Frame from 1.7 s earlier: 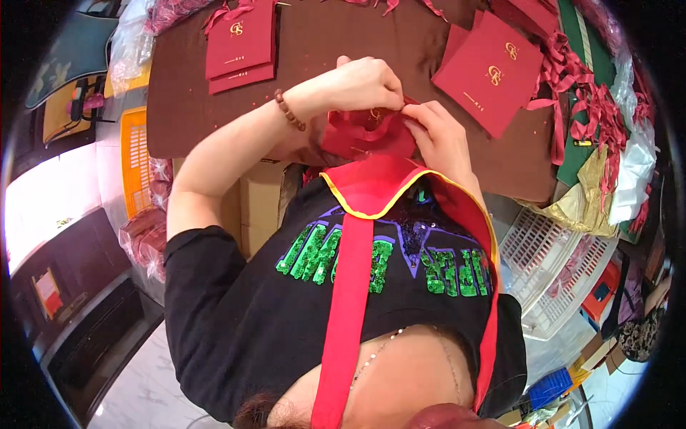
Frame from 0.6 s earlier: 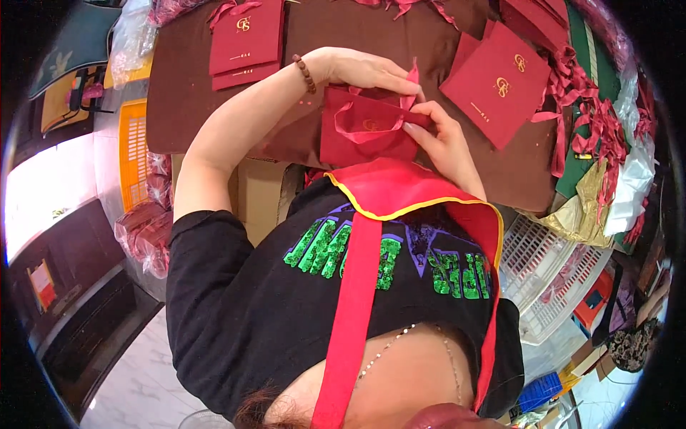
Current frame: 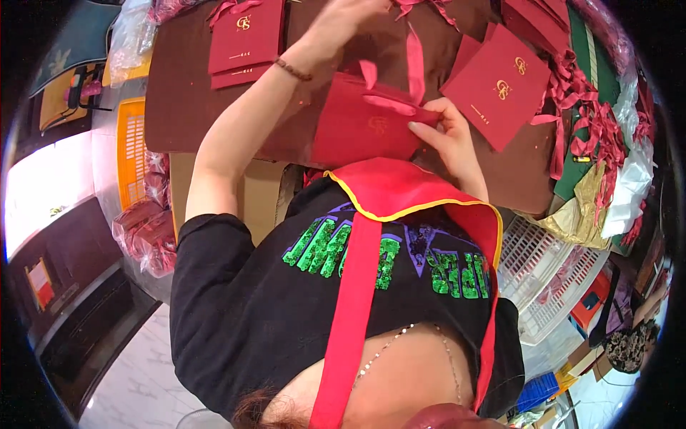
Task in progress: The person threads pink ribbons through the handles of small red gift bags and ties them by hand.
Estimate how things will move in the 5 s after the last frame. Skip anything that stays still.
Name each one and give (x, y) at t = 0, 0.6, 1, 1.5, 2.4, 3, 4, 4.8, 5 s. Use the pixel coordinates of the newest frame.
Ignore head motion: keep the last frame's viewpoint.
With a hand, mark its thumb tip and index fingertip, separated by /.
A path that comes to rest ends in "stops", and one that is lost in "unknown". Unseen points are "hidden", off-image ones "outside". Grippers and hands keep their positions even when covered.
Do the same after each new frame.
red gift bag with gold logo: (372, 127) (380, 119) (380, 132) (376, 132) (378, 124) (377, 134) (382, 136) stops
pink ribbon: (399, 104) (393, 65) (387, 71) (379, 67) (376, 56) (377, 64) stops
pink ribbon: hidden hidden hidden (355, 18) (333, 35) (329, 132) (309, 86) stops
left hand: (382, 10)/(389, 12) (361, 65)/(353, 54) (367, 16)/(367, 7) (333, 60)/(333, 55) (305, 98)/(300, 93) (334, 97)/(338, 95) (364, 103)/(360, 103) (361, 101)/(354, 99) (363, 98)/(357, 97)
right hand: (409, 127)/(416, 113) (431, 101)/(441, 80) (413, 86)/(424, 73) (414, 74)/(411, 91) (410, 81)/(412, 63) (378, 95)/(382, 84) (387, 100)/(382, 94) stops

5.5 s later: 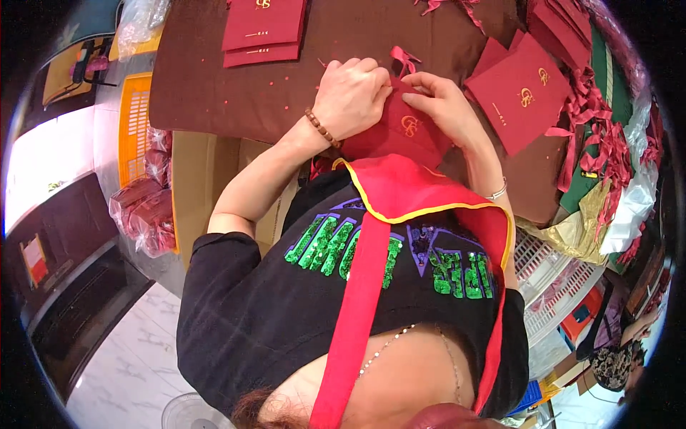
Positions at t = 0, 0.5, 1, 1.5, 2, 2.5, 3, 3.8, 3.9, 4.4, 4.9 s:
pink ribbon: (404, 58) (405, 59) (407, 57) (406, 60) (405, 61) (403, 60) (401, 57) (421, 61) (423, 65) (421, 60) (415, 59)
pink ribbon: (327, 69) (327, 71) (348, 58) (348, 59) (334, 87) (338, 85) (364, 105) (375, 105) (385, 104) (389, 90) (329, 91)
left hand: (388, 88)/(380, 87) (395, 92)/(388, 88) (397, 91)/(390, 89) (393, 95)/(385, 92) (388, 101)/(387, 92) (393, 99)/(394, 93) (397, 82)/(394, 76) (400, 54)/(397, 48) (398, 78)/(398, 74) (385, 108)/(382, 61) (261, 97)/(261, 91)
right hand: (406, 97)/(401, 86) (410, 98)/(405, 85) (411, 98)/(405, 85) (409, 99)/(405, 86) (411, 99)/(406, 86) (411, 98)/(406, 86) (410, 106)/(416, 95) (408, 105)/(411, 90) (411, 108)/(415, 91) (442, 129)/(444, 118) (444, 122)/(441, 116)

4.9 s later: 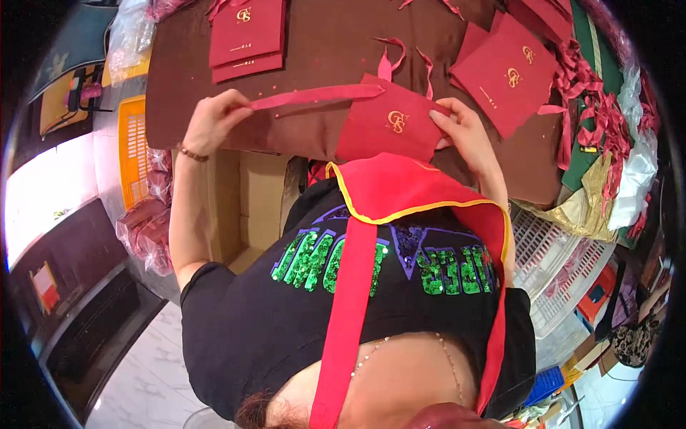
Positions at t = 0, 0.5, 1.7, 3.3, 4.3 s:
red gift bag with gold logo: (390, 127) (383, 126) (407, 132) (378, 132) (381, 140)
pink ribbon: (397, 54) (391, 53) (395, 52) (419, 87) (424, 91)
pink ribbon: (316, 95) (340, 59) (346, 79) (385, 116) (403, 122)
left hand: (250, 108)/(250, 103) (285, 86)/(309, 20) (409, 104)/(407, 103) (401, 102)/(390, 101) (408, 108)/(404, 99)
right hand: (432, 113)/(429, 107) (422, 106)/(418, 100) (422, 111)/(420, 103) (421, 120)/(420, 106) (413, 125)/(420, 110)

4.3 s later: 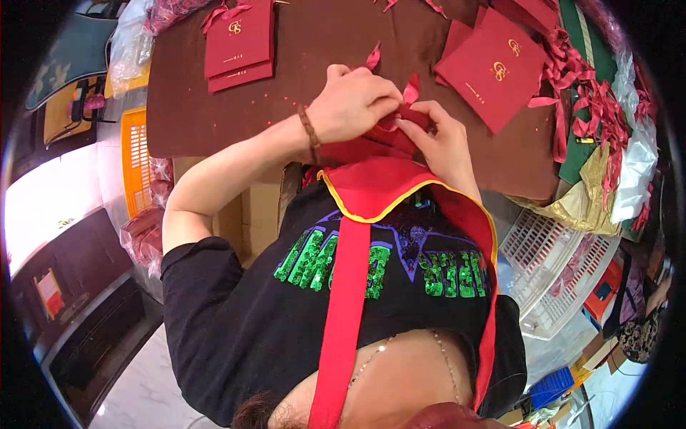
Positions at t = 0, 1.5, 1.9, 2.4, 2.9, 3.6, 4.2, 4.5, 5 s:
red gift bag with gold logo: (370, 142) (363, 131) (363, 129) (360, 130) (360, 131) (359, 133) (360, 132) (356, 133) (371, 116)
pink ribbon: (411, 90) (409, 83) (402, 89) (343, 73) (346, 74) (401, 92) (394, 99) (389, 69) (416, 65)
pink ribbon: (390, 122) (375, 120) (351, 108) (346, 113) (349, 115) (335, 118) (343, 116) (357, 110) (387, 92)
left hand: (394, 108)/(391, 100) (396, 91)/(388, 93) (366, 27)/(361, 43) (336, 63)/(342, 35) (332, 69)/(355, 45) (392, 114)/(411, 81) (401, 90)/(394, 94) (388, 34)/(383, 37) (324, 48)/(326, 49)
right hand: (401, 124)/(408, 109) (397, 118)/(395, 111) (399, 123)/(400, 118) (396, 122)/(399, 116) (395, 122)/(398, 117) (393, 124)/(395, 115) (388, 126)/(394, 110) (387, 135)/(392, 116) (406, 106)/(412, 85)

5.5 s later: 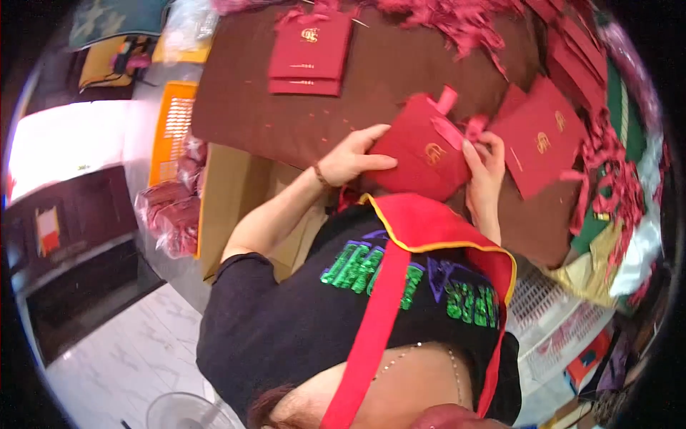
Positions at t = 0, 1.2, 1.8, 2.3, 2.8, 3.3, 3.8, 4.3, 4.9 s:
red gift bag with gold logo: (422, 153) (304, 50) stops
pink ribbon: (447, 100) (317, 5) (317, 5) hidden hidden hidden hidden hidden hidden
pink ribbon: (450, 133) (301, 16) stops
red gift bag with gold logo: (533, 148) (532, 145) (470, 159) (472, 159) (455, 176) (459, 179) stops
pink ribbon: hidden hidden (483, 57) (416, 43) (401, 91) (398, 97) stops
left hand: (390, 160)/(401, 127) (498, 129)/(495, 113) (482, 61)/(489, 57) (390, 17)/(399, 9) (436, 138)/(440, 132) (452, 151)/(445, 147) (458, 145)/(448, 143) stops
right hand: (464, 142)/(476, 131) (535, 168)/(554, 163) (492, 184)/(515, 159) (491, 142)/(501, 131) (473, 154)/(475, 151) (475, 151)/(465, 145) (474, 156)/(465, 146) stops

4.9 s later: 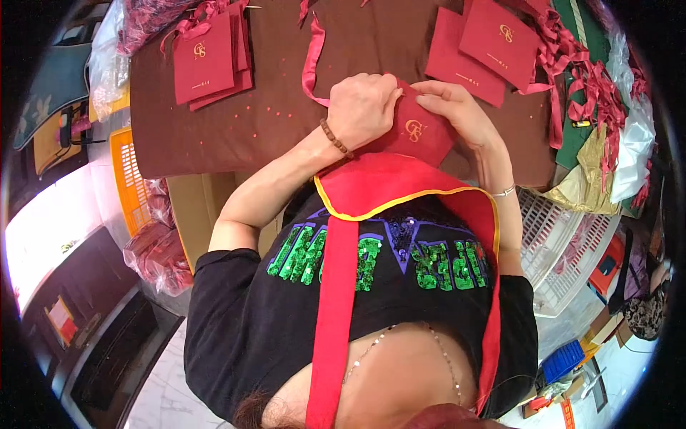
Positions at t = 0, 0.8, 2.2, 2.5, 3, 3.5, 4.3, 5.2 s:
red gift bag with gold logo: (407, 130) (395, 136) (405, 132) (403, 130) (372, 130) (392, 126) (403, 131) (410, 131)
pink ribbon: (311, 62) (330, 99) (361, 110) (322, 100) (321, 100) (385, 83) (333, 116) (340, 117)
left hand: (399, 94)/(388, 95) (394, 75)/(388, 76) (310, 127)/(316, 118) (243, 112)/(248, 100) (330, 65)/(346, 51) (378, 126)/(380, 118) (410, 113)/(402, 111) (413, 110)/(410, 110)
right hand: (420, 99)/(407, 92) (409, 107)/(408, 94) (446, 132)/(453, 114) (448, 137)/(456, 113) (409, 112)/(409, 93) (425, 127)/(426, 109) (421, 122)/(422, 115) (425, 120)/(424, 110)

